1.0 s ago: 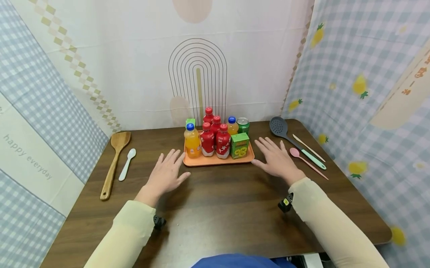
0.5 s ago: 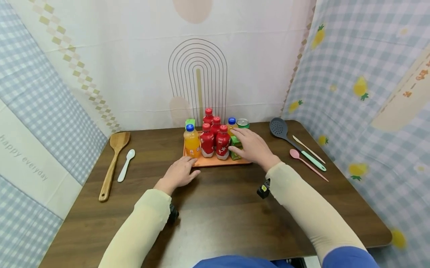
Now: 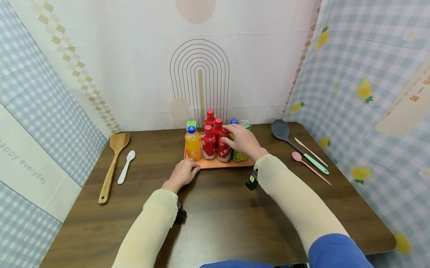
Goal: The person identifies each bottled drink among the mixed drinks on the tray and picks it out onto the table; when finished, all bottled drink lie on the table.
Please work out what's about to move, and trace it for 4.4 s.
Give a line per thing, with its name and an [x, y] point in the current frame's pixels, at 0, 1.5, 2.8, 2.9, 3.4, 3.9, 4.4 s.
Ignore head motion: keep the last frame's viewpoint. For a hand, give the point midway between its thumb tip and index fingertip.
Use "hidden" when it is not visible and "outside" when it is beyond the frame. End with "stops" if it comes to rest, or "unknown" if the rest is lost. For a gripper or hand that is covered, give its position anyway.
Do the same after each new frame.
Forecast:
red drink bottle: [224, 147] [228, 151] [261, 162] stops
right hand: [224, 133] [230, 136] [266, 146] stops

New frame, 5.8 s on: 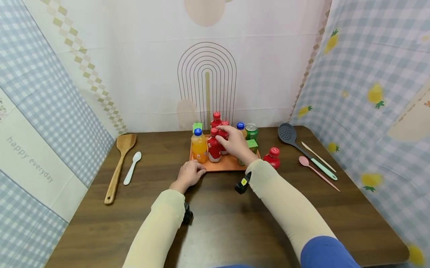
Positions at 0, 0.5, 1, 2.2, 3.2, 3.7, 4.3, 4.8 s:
red drink bottle: [214, 147] [214, 147] [215, 149] [220, 153] [222, 154] [231, 156] [241, 168] [243, 169]
right hand: [218, 132] [214, 130] [215, 134] [220, 138] [224, 139] [235, 140] [243, 151] [244, 154]

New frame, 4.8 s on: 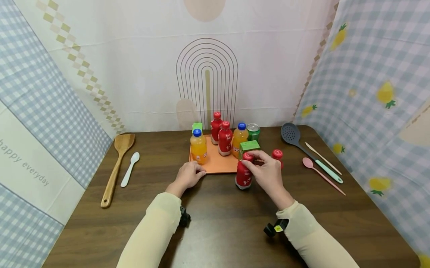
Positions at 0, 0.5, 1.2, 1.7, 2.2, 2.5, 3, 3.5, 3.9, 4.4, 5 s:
orange soda bottle with blue cap: [198, 147] [198, 147] [198, 147] [198, 147] [198, 147] [198, 147] [198, 147] [196, 149] [198, 150] [202, 151] [206, 153]
right hand: [246, 157] [248, 156] [249, 156] [250, 157] [248, 154] [225, 150] [197, 135] [194, 133] [196, 133] [201, 134] [206, 136]

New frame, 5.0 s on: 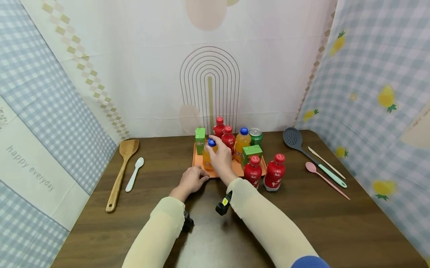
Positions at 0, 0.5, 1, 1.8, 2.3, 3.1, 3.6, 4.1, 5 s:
orange soda bottle with blue cap: [209, 157] [212, 163] [220, 178] [227, 182] stops
right hand: [209, 140] [212, 147] [217, 158] [223, 163] [223, 163] [229, 164] stops

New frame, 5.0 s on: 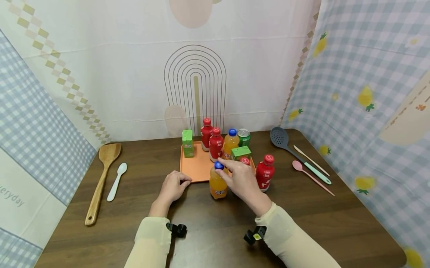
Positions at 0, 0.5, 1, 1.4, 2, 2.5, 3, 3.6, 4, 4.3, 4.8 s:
orange soda bottle with blue cap: [230, 144] [230, 144] [230, 144] [230, 146] [230, 147] [231, 142] [232, 135] [234, 135] [249, 132] [261, 132] [286, 144]
right hand: [218, 165] [220, 158] [224, 133] [228, 132] [228, 135] [229, 129] [230, 121] [237, 117] [254, 113] [267, 110] [294, 124]

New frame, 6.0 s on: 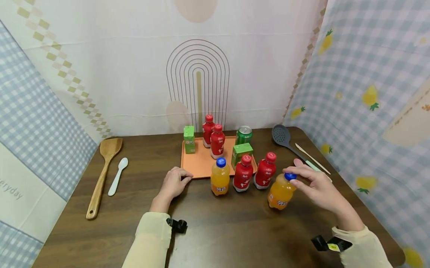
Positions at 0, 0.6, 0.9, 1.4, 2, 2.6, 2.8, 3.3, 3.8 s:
right hand: [290, 178] [285, 179] [284, 178] [281, 177] [282, 177] [282, 173] [279, 167] [255, 147] [230, 131]

